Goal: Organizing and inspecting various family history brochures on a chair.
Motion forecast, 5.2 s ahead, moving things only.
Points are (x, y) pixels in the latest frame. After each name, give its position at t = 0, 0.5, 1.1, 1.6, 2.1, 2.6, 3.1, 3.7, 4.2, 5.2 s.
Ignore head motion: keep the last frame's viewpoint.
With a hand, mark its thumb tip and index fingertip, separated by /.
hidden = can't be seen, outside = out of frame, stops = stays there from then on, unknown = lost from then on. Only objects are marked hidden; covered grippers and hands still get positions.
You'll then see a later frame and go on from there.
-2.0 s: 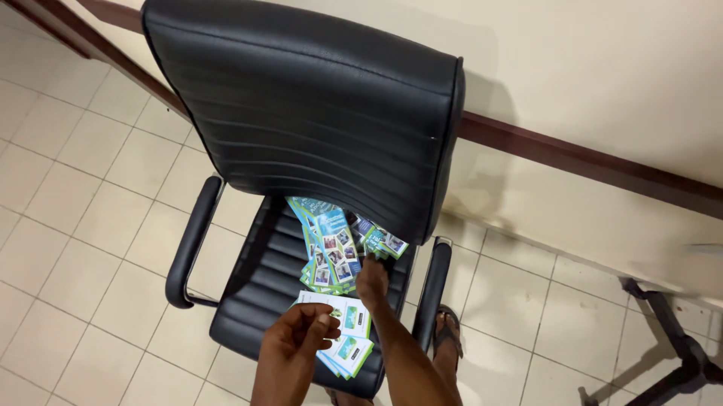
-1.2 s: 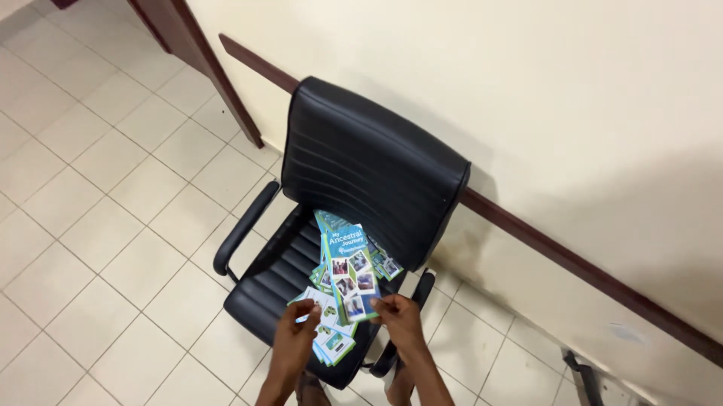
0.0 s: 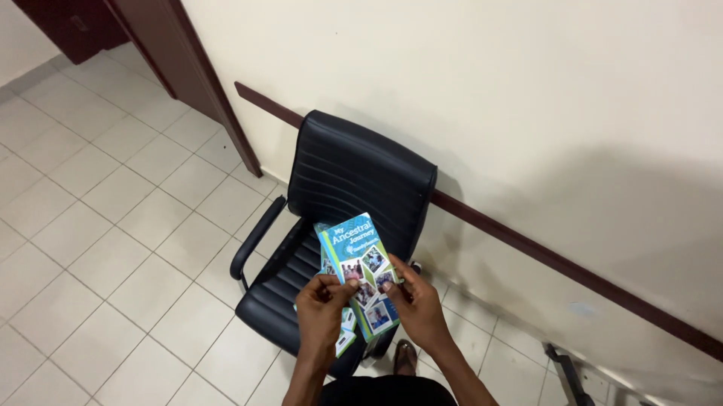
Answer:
blue-green family history brochure: (361, 274) (361, 273) (361, 259) (359, 284) (373, 274) (365, 270) (369, 262) (379, 248) (385, 254) (357, 282)
left hand: (354, 282)/(348, 280) (355, 275)/(345, 272) (373, 284)/(353, 258) (341, 281)/(360, 279) (312, 281)/(331, 273) (301, 285)/(321, 273) (304, 275)/(327, 269) (300, 277)/(315, 271) (317, 265)/(329, 267) (330, 287)/(338, 271)
right hand: (385, 282)/(386, 256) (376, 300)/(391, 256) (382, 298)/(367, 291) (380, 296)/(393, 259) (439, 285)/(428, 266) (433, 283)/(428, 269) (430, 278)/(425, 268) (439, 270)/(434, 259) (442, 281)/(438, 270) (438, 282)/(403, 293)

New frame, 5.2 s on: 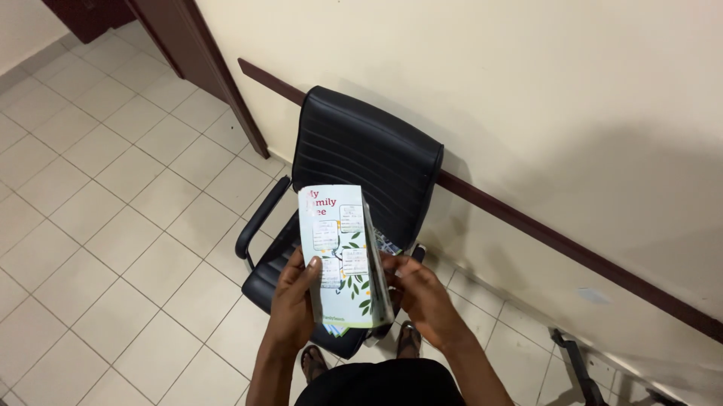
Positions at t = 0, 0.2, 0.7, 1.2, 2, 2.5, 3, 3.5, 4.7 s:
blue-green family history brochure: (342, 256) (350, 260) (353, 250) (381, 265) (361, 258) (372, 258) (372, 274) (344, 254) (333, 251)
left hand: (316, 261)/(325, 246) (290, 255)/(315, 243) (336, 252)/(329, 242) (336, 247)/(337, 245) (329, 248)/(328, 245) (334, 242)/(337, 242) (349, 257)/(354, 254) (314, 242)/(317, 242) (312, 291)/(307, 289)
right hand: (423, 257)/(388, 268) (382, 276)/(383, 258) (380, 279)/(379, 247) (390, 273)/(384, 279) (397, 264)/(400, 270) (403, 262)/(407, 268) (384, 273)/(383, 274) (396, 264)/(391, 262) (354, 285)/(347, 280)

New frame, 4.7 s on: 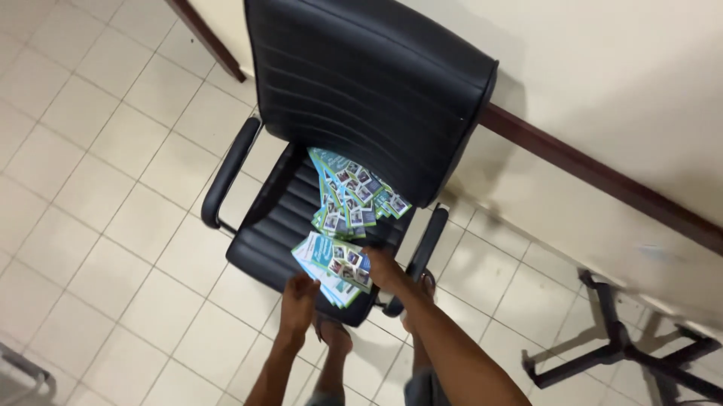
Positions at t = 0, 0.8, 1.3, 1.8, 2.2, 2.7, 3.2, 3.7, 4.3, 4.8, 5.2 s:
blue-green family history brochure: (340, 261) (337, 250) (333, 260) (342, 300) stops
blue-green family history brochure: (359, 210) (359, 210) (359, 210) (349, 212) (360, 237) (347, 249) (334, 246) (327, 244) (364, 285) (217, 221) (166, 252)
blue-green family history brochure: hidden hidden hidden hidden hidden hidden (361, 211) (347, 246) (399, 286) (489, 198) (493, 238)
left hand: (316, 283)/(310, 277) (327, 281)/(328, 286) (332, 280)/(315, 266) (339, 266)/(337, 264) (345, 244)/(330, 231) (337, 266)/(336, 262) (326, 263)/(329, 255) (339, 273)/(338, 272) (335, 305)/(348, 311) (224, 280)/(221, 248) (187, 303)/(183, 274)
right hand: (368, 263)/(359, 257) (355, 266)/(358, 244) (371, 223)/(384, 216) (361, 218)/(362, 219) (369, 254)/(359, 261) (364, 203)/(374, 186) (376, 212)/(373, 211) (362, 286)/(359, 277) (400, 300)/(398, 278) (529, 226)/(509, 219) (504, 250)/(525, 275)

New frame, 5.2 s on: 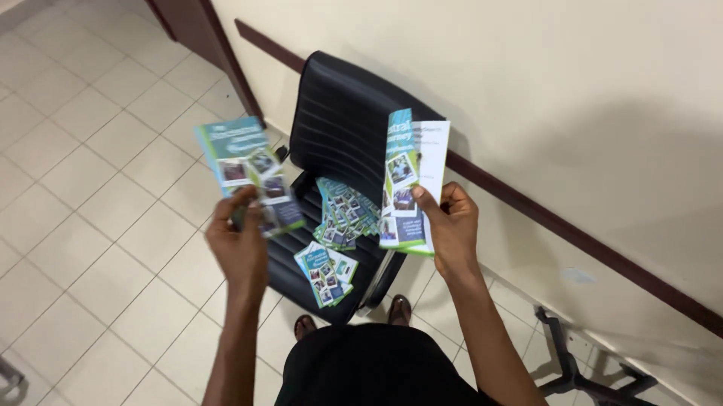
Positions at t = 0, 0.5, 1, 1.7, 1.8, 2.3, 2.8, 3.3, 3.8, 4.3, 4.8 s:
blue-green family history brochure: (249, 178) (379, 198) (348, 152) (335, 142) (328, 145) (330, 152) (331, 259) (343, 261) (335, 275) (299, 195) (300, 181)
blue-green family history brochure: (412, 184) (367, 245) (346, 220) (365, 203) (355, 206) (357, 214) (367, 190) (349, 191) (372, 193) (371, 176) (346, 198)
left hand: (256, 203)/(255, 190) (370, 240)/(373, 230) (306, 220)/(325, 227) (308, 217)/(325, 219) (307, 220)/(319, 219) (311, 225)/(322, 224) (315, 223)/(326, 217) (319, 226)/(330, 217) (323, 228)/(333, 228) (297, 211)/(308, 198) (303, 209)/(316, 209)
right hand: (417, 190)/(428, 204) (370, 237)/(358, 238) (399, 233)/(405, 208) (433, 225)/(413, 208) (426, 229)/(414, 202) (419, 230)/(405, 213) (450, 216)/(411, 201) (390, 229)/(398, 195) (425, 209)/(425, 194) (414, 194)/(414, 175) (385, 215)/(389, 197)

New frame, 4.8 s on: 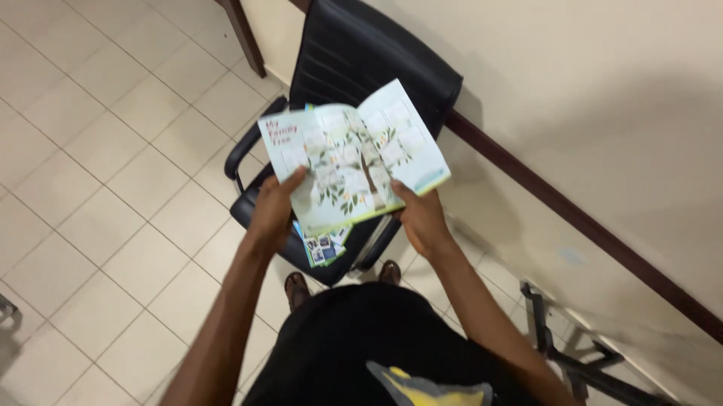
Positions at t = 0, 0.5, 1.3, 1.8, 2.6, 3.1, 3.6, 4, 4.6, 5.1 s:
blue-green family history brochure: (303, 139) (303, 125) (341, 109) (323, 106) (321, 90) (351, 113) (325, 142) (326, 168) (363, 173) (360, 172)
blue-green family history brochure: (352, 161) (338, 182) (342, 184) (349, 175) (351, 163) (353, 191) (362, 192) (393, 181) (387, 180) (381, 176)
left hand: (305, 170)/(319, 171) (298, 194)/(311, 192) (318, 183)/(334, 182) (292, 186)/(311, 181) (284, 164)/(299, 161) (281, 176)/(333, 183) (348, 201)/(330, 170) (303, 192)/(301, 162) (375, 202)/(348, 172) (372, 203)/(347, 175)
right hand: (394, 182)/(398, 163) (407, 201)/(386, 190) (374, 208)/(377, 179) (421, 189)/(403, 177) (468, 177)/(405, 167) (384, 210)/(382, 185) (376, 209)/(361, 205) (404, 198)/(394, 186) (380, 204)/(371, 197) (367, 216)/(354, 207)

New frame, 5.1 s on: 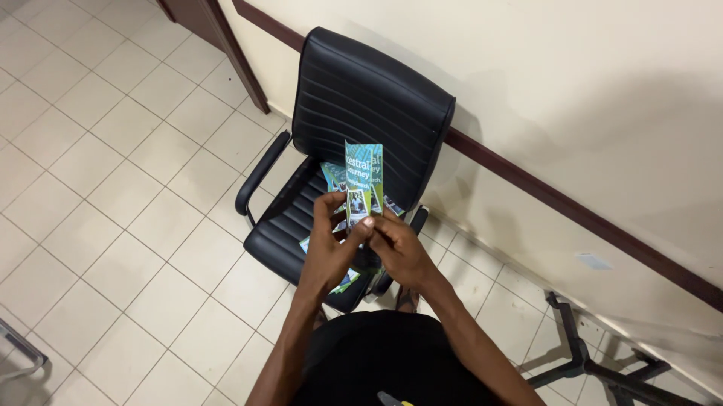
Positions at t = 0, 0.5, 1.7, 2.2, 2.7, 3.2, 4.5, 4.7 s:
blue-green family history brochure: (357, 192) (345, 203) (352, 207) (354, 211) (354, 213) (372, 204) (351, 207) (340, 207)
blue-green family history brochure: (377, 194) (374, 197) (372, 198) (391, 218) (387, 207) (402, 205) (408, 214) (415, 188)
left hand: (369, 219)/(345, 195) (340, 215)/(330, 204) (349, 218)/(323, 220) (329, 215)/(307, 225) (331, 214)/(327, 219) (385, 241)/(354, 212) (329, 227)/(329, 207) (315, 227)/(320, 208)
right hand: (367, 233)/(354, 225) (365, 234)/(361, 205) (351, 250)/(353, 215) (383, 219)/(373, 219) (383, 213)/(369, 223) (389, 214)/(381, 218) (387, 221)/(382, 216) (389, 220)/(403, 194)

